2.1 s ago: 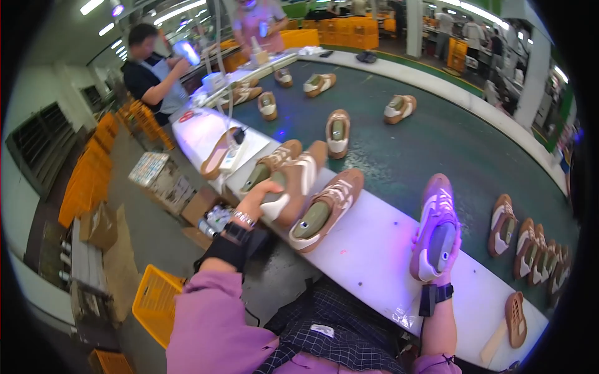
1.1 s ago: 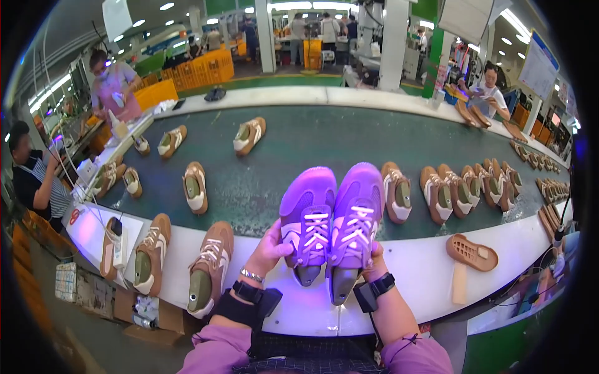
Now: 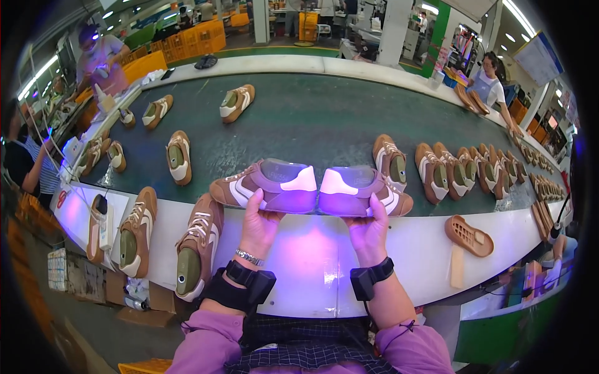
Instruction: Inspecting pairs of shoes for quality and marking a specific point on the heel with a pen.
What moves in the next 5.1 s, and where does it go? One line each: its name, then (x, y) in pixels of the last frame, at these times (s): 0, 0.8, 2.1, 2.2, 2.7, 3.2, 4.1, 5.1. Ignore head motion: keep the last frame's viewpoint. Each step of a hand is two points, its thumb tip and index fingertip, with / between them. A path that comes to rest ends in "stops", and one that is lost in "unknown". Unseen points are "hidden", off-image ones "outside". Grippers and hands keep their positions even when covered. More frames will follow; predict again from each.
brown sneaker with white stripes: (265, 188) (266, 188) (297, 202) (298, 206) (334, 255) (335, 244) (310, 221) (344, 248)
brown sneaker with white stripes: (363, 193) (363, 194) (360, 205) (373, 214) (398, 225) stops
left hand: (258, 190)/(269, 182) (261, 191)/(270, 183) (277, 203)/(293, 183) (278, 205)/(296, 185) (294, 248)/(326, 239) (330, 272)/(339, 191) (303, 234)/(314, 172) (338, 272)/(350, 217)
right hand: (376, 195)/(364, 185) (372, 197)/(360, 189) (383, 198)/(360, 189) (394, 203)/(373, 197) (341, 295)/(381, 226) (334, 274)/(358, 196) (313, 245)/(325, 195) (449, 260)/(451, 246)

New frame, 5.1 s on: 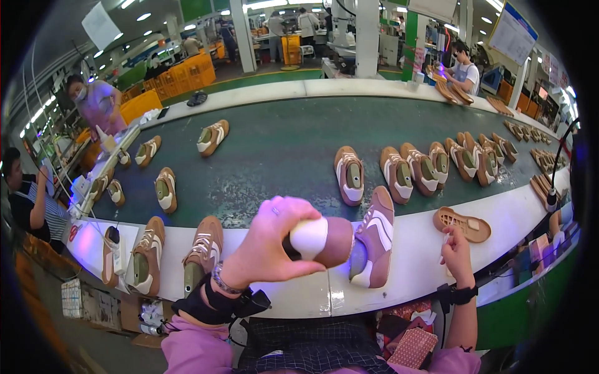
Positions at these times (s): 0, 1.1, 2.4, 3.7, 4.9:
brown sneaker with white stripes: (316, 240) (277, 258) (279, 255) (275, 243) (273, 236)
light blue marking pen: (447, 238) (324, 204) (320, 202) (334, 198) (339, 202)
left hand: (317, 264)/(315, 213) (288, 284)/(274, 256) (288, 282)/(275, 246) (289, 262)/(270, 228) (287, 254)/(269, 215)
right hand: (445, 249)/(445, 235) (304, 225)/(300, 227) (296, 225)/(295, 226) (301, 216)/(298, 219) (305, 214)/(302, 215)

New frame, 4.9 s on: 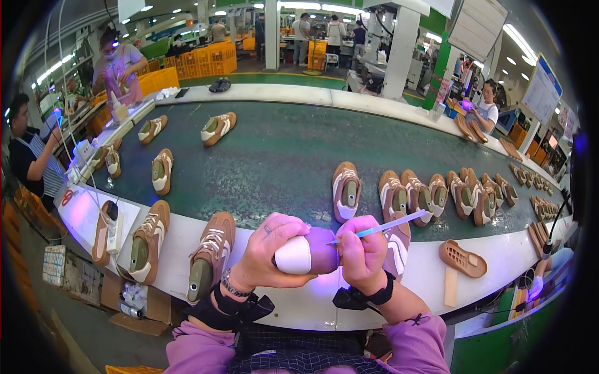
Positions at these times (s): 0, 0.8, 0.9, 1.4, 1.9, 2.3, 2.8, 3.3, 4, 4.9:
brown sneaker with white stripes: (306, 252) (303, 241) (302, 239) (304, 229) (305, 218) (303, 213) (305, 226) (307, 227) (311, 228) (339, 245)
light blue marking pen: (378, 228) (378, 221) (377, 221) (380, 220) (376, 206) (371, 224) (385, 214) (383, 221) (386, 226) (363, 270)
left hand: (314, 270)/(309, 231) (311, 261)/(304, 221) (311, 260)/(303, 219) (313, 250)/(303, 209) (312, 235)/(303, 194) (310, 230)/(301, 188) (300, 192)/(316, 202) (309, 191)/(320, 206) (312, 190)/(323, 206) (305, 210)/(313, 218)
right hand: (343, 234)/(339, 235) (341, 227)/(338, 227) (340, 226)/(337, 226) (341, 222)/(340, 223) (341, 207)/(339, 207) (335, 218)/(334, 218) (356, 216)/(351, 213) (348, 224)/(344, 226) (348, 226)/(347, 227) (332, 268)/(368, 220)

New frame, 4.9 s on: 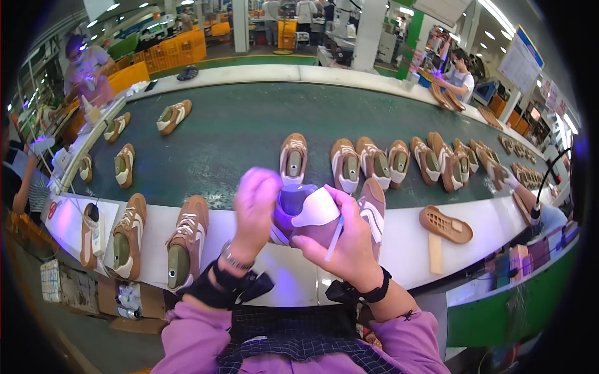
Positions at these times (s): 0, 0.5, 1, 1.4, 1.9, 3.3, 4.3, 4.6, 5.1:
brown sneaker with white stripes: (305, 215) (269, 226) (289, 198) (256, 158) (257, 177) (257, 178) (202, 154) (196, 150) (196, 150)
brown sneaker with white stripes: (372, 213) (372, 213) (361, 227) (369, 164) (352, 180) (353, 184) (336, 192) (315, 204) (251, 104)
light blue marking pen: (334, 239) (351, 261) hidden hidden hidden hidden hidden hidden hidden
left hand: (267, 181)/(277, 190) (242, 211)/(270, 201) (271, 190)/(295, 186) (234, 161)/(251, 150) (248, 177)/(260, 173) (250, 179)/(263, 177) (194, 164)/(205, 160) (227, 185)/(238, 187) (221, 187)/(232, 188)
right hand: (300, 240)/(333, 187) (327, 245)/(348, 212) (368, 232)/(365, 226) (383, 172)/(376, 159) (357, 185)/(350, 178) (352, 189)/(350, 180) (358, 189)/(337, 180) (332, 197)/(306, 194) (254, 124)/(273, 125)

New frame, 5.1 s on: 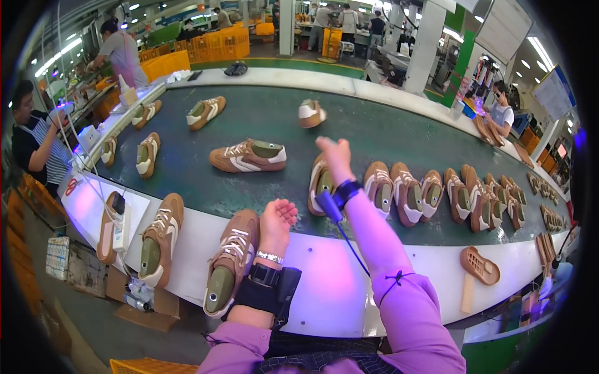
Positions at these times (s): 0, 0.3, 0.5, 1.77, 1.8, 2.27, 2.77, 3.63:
light blue marking pen: hidden hidden (353, 194) hidden hidden hidden hidden (433, 268)
brown sneaker with white stripes: (320, 182) (326, 177) (325, 186) (270, 242) (273, 241) (277, 257) stops
brown sneaker with white stripes: (377, 187) (377, 187) (377, 187) (348, 224) (339, 233) (319, 253) (333, 238) (319, 266)
brown sneaker with white stripes: (405, 193) (405, 193) (405, 193) (405, 193) (405, 193) (403, 188) (392, 205) (397, 216)
left hand: (275, 199)/(285, 203) (291, 198)/(297, 202) (295, 200)/(299, 203) (266, 264)/(250, 239) (274, 262)/(255, 237) (319, 286)/(311, 255) (344, 282)/(346, 261) (365, 227)/(373, 213)
right hand: (320, 138)/(336, 141) (321, 183)/(335, 183) (339, 189)/(333, 191) (349, 242)/(346, 235) (342, 250)/(338, 243) (403, 188)/(416, 186) (391, 213)/(405, 204) (418, 262)/(421, 225)

